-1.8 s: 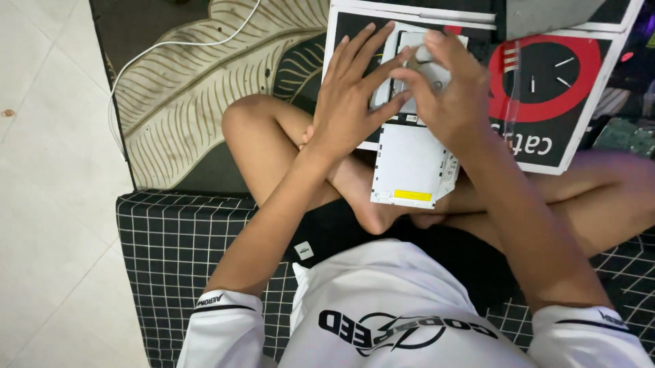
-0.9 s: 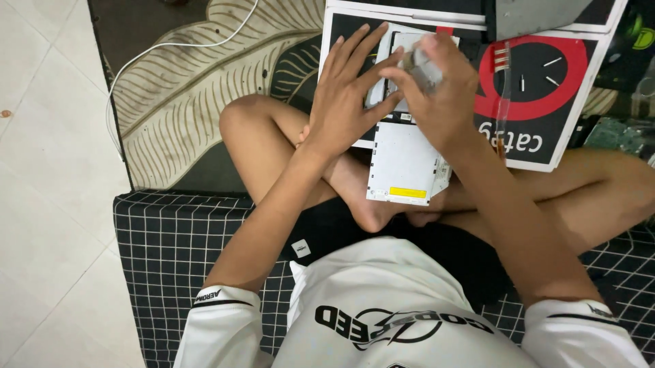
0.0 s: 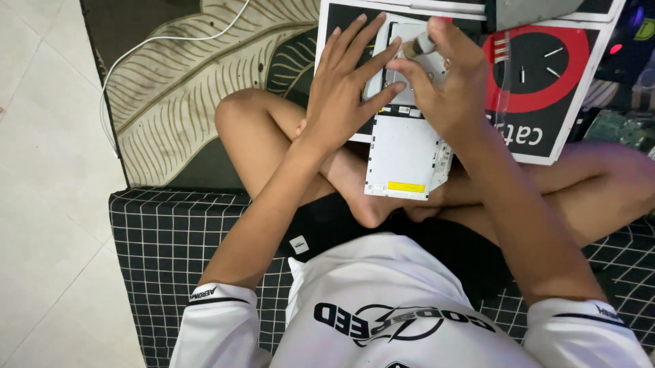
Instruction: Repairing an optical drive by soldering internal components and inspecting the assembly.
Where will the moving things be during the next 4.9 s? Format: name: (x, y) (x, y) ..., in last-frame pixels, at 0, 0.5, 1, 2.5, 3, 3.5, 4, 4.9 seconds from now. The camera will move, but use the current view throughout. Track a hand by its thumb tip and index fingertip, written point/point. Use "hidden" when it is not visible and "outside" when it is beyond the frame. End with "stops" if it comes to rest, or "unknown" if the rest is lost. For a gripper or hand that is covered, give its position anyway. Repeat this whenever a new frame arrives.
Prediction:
slim optical drive with yellow label: (412, 110) (412, 109) (412, 109) (417, 107) (423, 105) (424, 98) stops
precision screwdriver: (418, 46) (409, 39) (406, 54) (551, 49) outside outside outside outside
left hand: (404, 88)/(402, 40) (403, 87)/(403, 39) (399, 86)/(401, 42) (407, 80)/(397, 46) (405, 79)/(408, 35) (406, 73)/(406, 36) (406, 71)/(405, 28) (406, 68)/(407, 27)
right hand: (397, 59)/(433, 23) (401, 54)/(431, 19) (380, 64)/(399, 38) (517, 42)/(652, 24) outside outside outside outside

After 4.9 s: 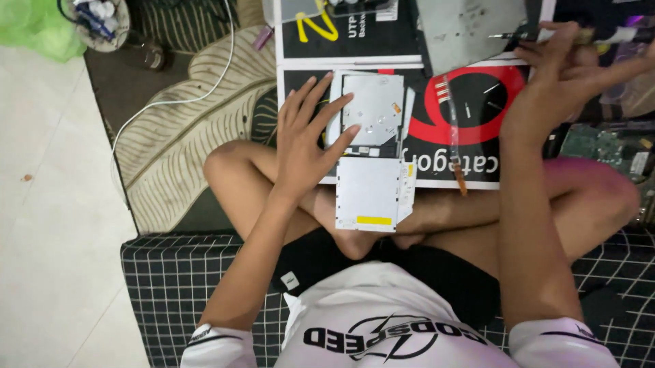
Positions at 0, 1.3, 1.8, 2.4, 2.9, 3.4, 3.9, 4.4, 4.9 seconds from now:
precision screwdriver: (573, 36) (579, 35) (581, 34) (580, 35) (580, 35) (581, 37) (403, 76) (386, 87) (374, 91)
left hand: (357, 128)/(351, 96) (336, 119)/(328, 82) (280, 114)/(298, 80) (285, 114)/(303, 82) (287, 114)/(304, 82) (342, 122)/(326, 85) (362, 130)/(348, 89) stops
right hand: (569, 32)/outside (596, 42)/(645, 41) (596, 42)/(643, 40) (591, 44)/outside (593, 39)/outside (597, 43)/(648, 39) (383, 86)/(439, 52) (372, 95)/(410, 72) (360, 102)/(382, 80)

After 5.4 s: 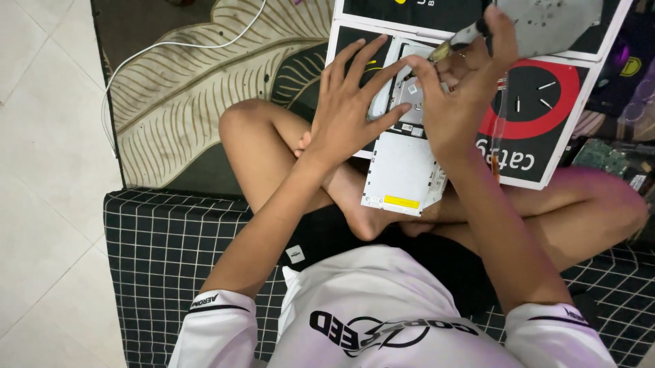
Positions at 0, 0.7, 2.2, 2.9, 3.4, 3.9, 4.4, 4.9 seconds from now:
precision screwdriver: (453, 43) (458, 54) (415, 53) (415, 54) (414, 53) (417, 51) stops
right hand: (411, 60)/(490, 22) (424, 59)/(508, 34) (408, 75)/(430, 39) (407, 73)/(426, 38) (395, 79)/(425, 37) (408, 68)/(430, 33) (410, 67)/(431, 28) (402, 70)/(435, 26)

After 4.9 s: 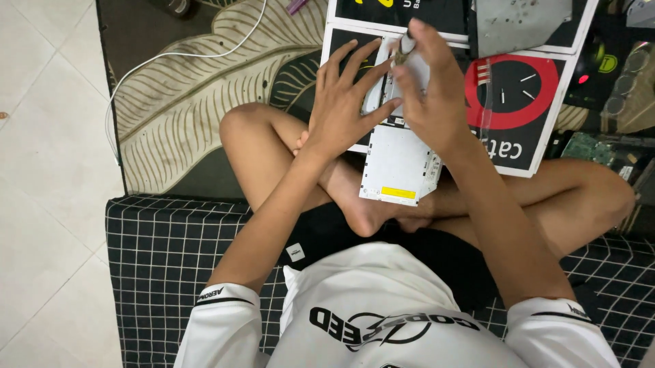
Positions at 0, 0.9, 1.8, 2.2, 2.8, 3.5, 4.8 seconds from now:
slim optical drive with yellow label: (403, 122) (401, 120) (407, 121) (409, 121) (405, 121) (416, 123) (418, 118)
precision screwdriver: (402, 49) (407, 49) (488, 79) (493, 81) (496, 80) (550, 89) (555, 61)
left hand: (395, 103)/(389, 64) (397, 102)/(391, 58) (386, 87)/(383, 80) (386, 72)/(386, 61) (374, 68)/(385, 51) (464, 22)/(466, 16) (397, 114)/(427, 54)
right hand: (388, 71)/(414, 26) (395, 69)/(427, 26) (455, 85)/(538, 53) (451, 84)/(533, 48) (450, 80)/(532, 45) (493, 86)/(586, 79) (484, 86)/(487, 52)

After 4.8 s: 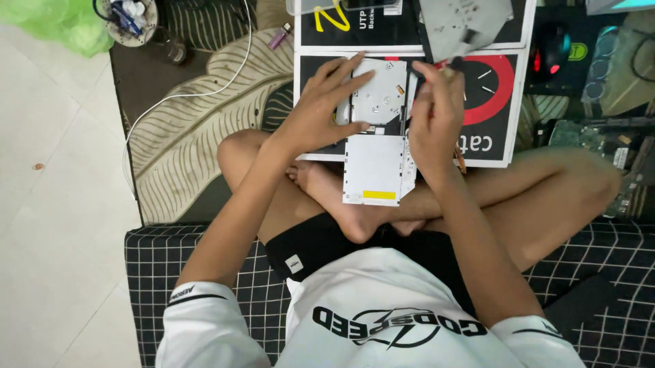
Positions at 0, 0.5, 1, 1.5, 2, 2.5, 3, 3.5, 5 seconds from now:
slim optical drive with yellow label: (376, 130) (375, 131) (376, 127) (370, 128) (368, 128) (369, 121) (406, 202) (433, 253) (414, 233)
precision screwdriver: (446, 59) (426, 73) (426, 89) (426, 86) (416, 94) (406, 105) stops
silver metal cover plate with holes: (379, 91) (378, 91) (378, 85) (373, 88) (369, 86) (370, 77) (409, 158) (445, 221) (419, 195)
left hand: (361, 130)/(374, 75) (358, 122)/(371, 53) (360, 123)/(374, 64) (372, 126)/(372, 52) (371, 123)/(359, 48) (375, 119)/(321, 39) (360, 164)/(372, 126) (367, 219)/(399, 176) (364, 180)/(387, 154)
right hand: (423, 94)/(414, 65) (392, 116)/(407, 75) (390, 107)/(402, 83) (394, 106)/(402, 85) (418, 118)/(418, 91) (394, 126)/(400, 125) (447, 204)/(445, 206) (487, 268)/(490, 267) (456, 242)/(455, 253)

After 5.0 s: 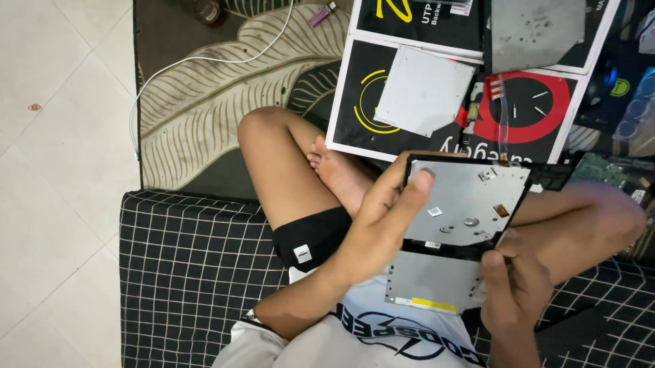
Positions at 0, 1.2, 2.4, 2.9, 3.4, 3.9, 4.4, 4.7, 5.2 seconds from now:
slim optical drive with yellow label: (453, 240) (429, 228) (428, 235) (420, 244) (354, 185) (384, 138) (390, 128) (391, 127) (396, 130)
silver metal cover plate with holes: (464, 202) (436, 198) (443, 198) (445, 201) (464, 136) (446, 117) stops
left hand: (424, 181)/(446, 156) (403, 164)/(436, 154) (407, 155)/(443, 174) (396, 148)/(427, 145) (299, 114)/(355, 107) (335, 61)/(393, 64) (350, 49)/(410, 50) (355, 47)/(416, 54) (367, 48)/(429, 57)
right hand: (489, 254)/(486, 264) (425, 182)/(435, 157) (444, 172)/(447, 140) (439, 170)/(426, 147) (478, 104)/(477, 91) (499, 69)/(498, 63) (536, 52)/(534, 43) (514, 48)/(514, 41) (496, 51)/(503, 48)

